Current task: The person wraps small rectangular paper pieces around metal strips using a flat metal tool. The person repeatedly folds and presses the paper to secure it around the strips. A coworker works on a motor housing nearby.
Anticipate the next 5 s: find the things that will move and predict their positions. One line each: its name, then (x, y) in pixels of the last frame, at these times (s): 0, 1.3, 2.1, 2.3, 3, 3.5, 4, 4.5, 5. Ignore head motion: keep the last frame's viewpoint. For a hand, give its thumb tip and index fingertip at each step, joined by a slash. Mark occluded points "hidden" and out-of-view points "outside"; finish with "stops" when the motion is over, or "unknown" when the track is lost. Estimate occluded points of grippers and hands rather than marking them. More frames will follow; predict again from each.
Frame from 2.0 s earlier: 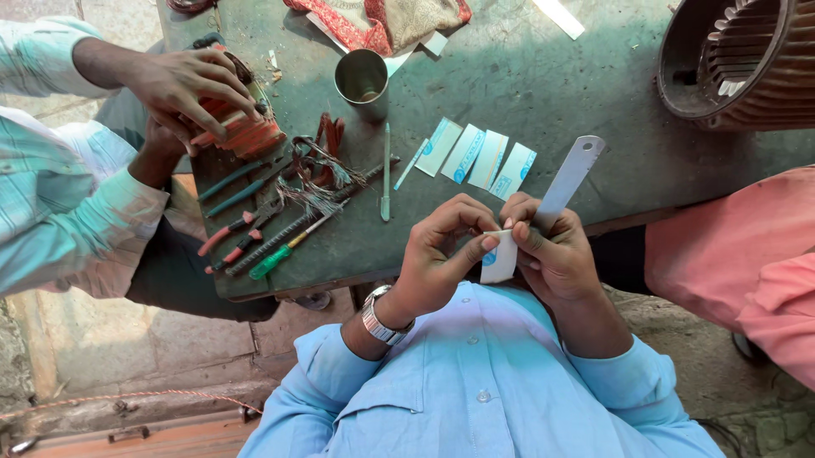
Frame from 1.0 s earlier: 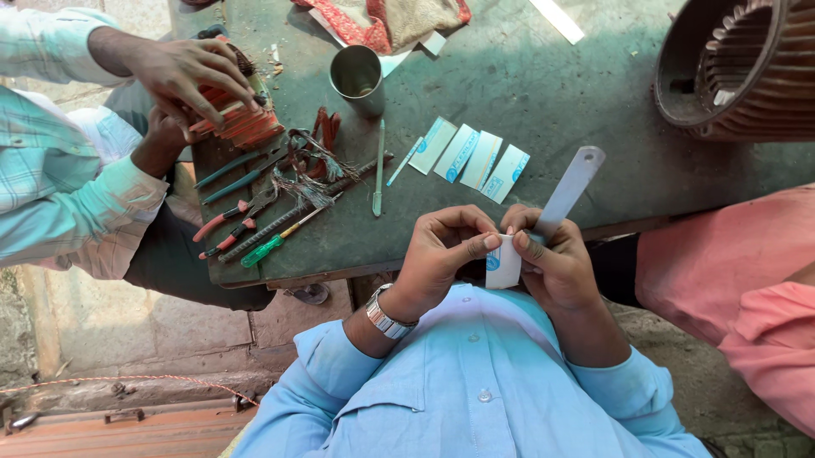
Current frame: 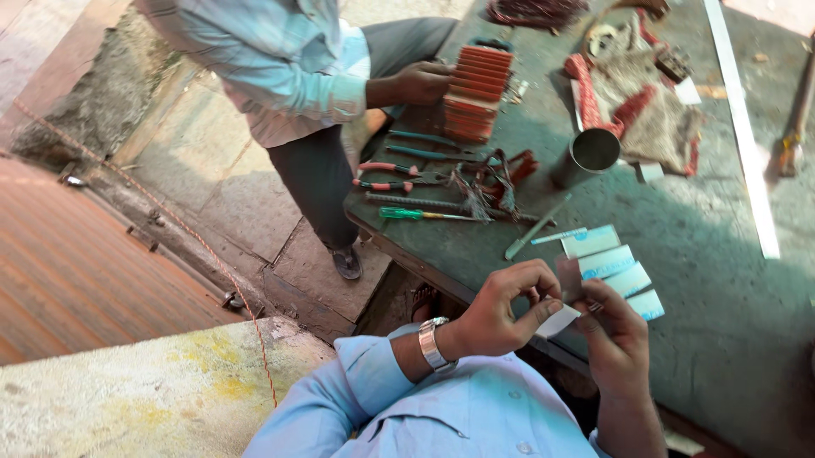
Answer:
short steel ruler: (570, 280) (545, 261) (566, 277) (563, 274) (620, 277) (573, 302) (669, 306) (657, 313) (651, 338)
white paper piece with blue print: (556, 321) (528, 317) (543, 330) (542, 330) (532, 314) (542, 337) (582, 303) (587, 304) (594, 329)
left hand: (559, 307)/(554, 302) (529, 293)/(527, 287) (551, 307)/(550, 300) (552, 308)/(550, 300) (536, 295)/(540, 286) (551, 348)/(582, 282) (588, 345)/(597, 319) (592, 335)/(600, 335) (593, 365)/(598, 365)
right hand: (581, 309)/(579, 283) (553, 286)/(533, 265) (571, 301)/(567, 268) (565, 303)/(559, 271) (616, 301)/(608, 268) (565, 339)/(570, 299) (624, 330)/(645, 298) (612, 340)/(631, 313) (602, 363)/(589, 334)

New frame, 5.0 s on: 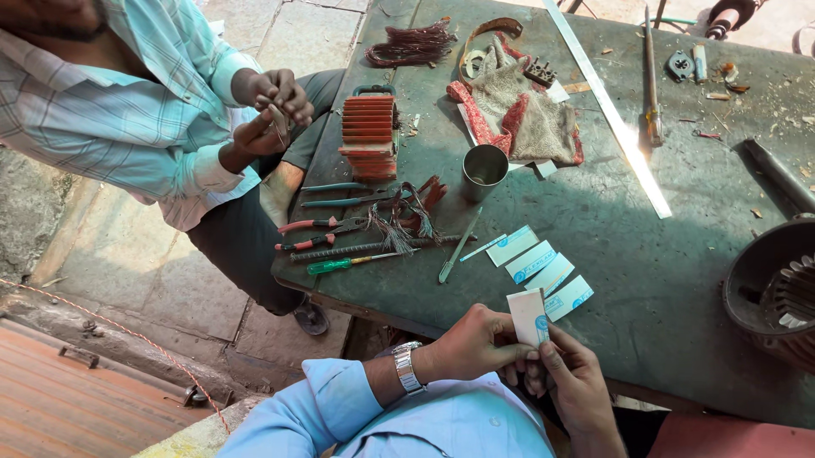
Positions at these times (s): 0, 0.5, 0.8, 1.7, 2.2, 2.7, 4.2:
short steel ruler: (578, 312) (580, 336) (581, 350) (580, 349) (579, 348) hidden (600, 367)
white paper piece with blue print: (528, 318) (543, 328) (556, 335) (566, 341) (542, 331) (558, 341) (535, 336)
left hand: (531, 352)/(537, 352) (549, 363)/(548, 367) (553, 369)/(550, 373) (552, 368)/(549, 372) (527, 359)/(527, 362) (539, 369)/(536, 370) (532, 371)/(527, 370)
right hand: (545, 347)/(530, 322) (557, 359)/(541, 341) (603, 373)/(589, 356) (568, 372)/(554, 354) (596, 374)/(582, 351) (567, 376)/(548, 362) (592, 387)/(583, 365)

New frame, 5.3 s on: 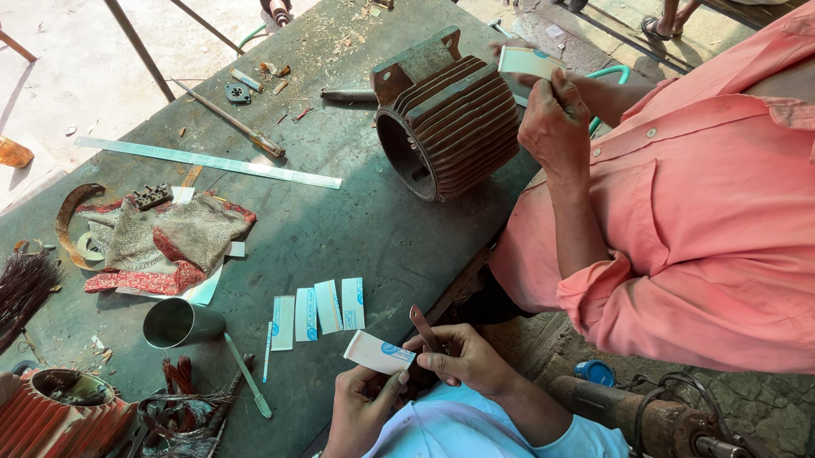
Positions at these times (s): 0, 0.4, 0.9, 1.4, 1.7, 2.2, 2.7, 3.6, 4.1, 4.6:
short steel ruler: (428, 337) (422, 341) (391, 344) (346, 348) (330, 391) (352, 380) (381, 351) (360, 304) (352, 285) (354, 285)
white paper piece with blue print: (378, 354) (373, 351) (205, 406) (201, 453) (288, 429) (303, 420) (335, 379) (432, 230) stops
left hand: (404, 375)/(406, 373) (400, 371)/(402, 370) (304, 365)/(291, 355) (268, 407)/(245, 400) (329, 402)/(313, 390) (347, 403)/(330, 385) (358, 393)/(347, 383) (361, 365)/(349, 356) (351, 369)/(342, 359) (352, 368)/(344, 357)
right hand: (422, 360)/(406, 350) (419, 363)/(402, 347) (365, 314)/(346, 289) (359, 371)/(300, 352) (342, 420)/(305, 398) (346, 402)/(308, 386) (364, 377)/(361, 376) (362, 317)/(371, 282) (369, 311)/(367, 273) (376, 306)/(370, 281)

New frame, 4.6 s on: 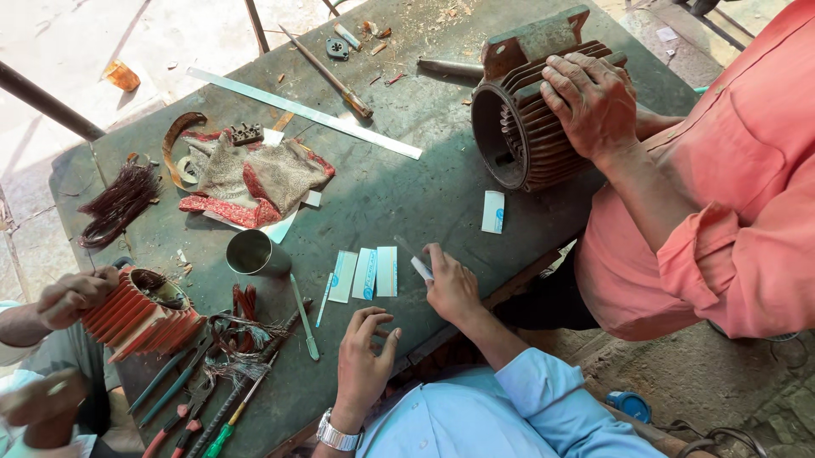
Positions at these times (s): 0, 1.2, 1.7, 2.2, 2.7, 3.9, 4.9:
short steel ruler: (410, 253) (408, 339) (393, 337) (377, 335) (376, 336) (372, 337) (356, 321)
white paper piece with blue print: (422, 268) (415, 362) (393, 359) (362, 366) (363, 361) (362, 361) (380, 355)
left hand: (397, 332)/(391, 319) (419, 353)/(427, 347) (405, 342)/(413, 338) (396, 342)/(402, 333) (395, 341)/(402, 332) (392, 341)/(398, 334) (375, 324)/(378, 335)
right hand: (427, 279)/(426, 253) (426, 348)/(418, 331) (422, 343)/(415, 330) (410, 340)/(404, 328) (411, 340)/(405, 327) (405, 341)/(400, 325) (380, 348)/(379, 329)

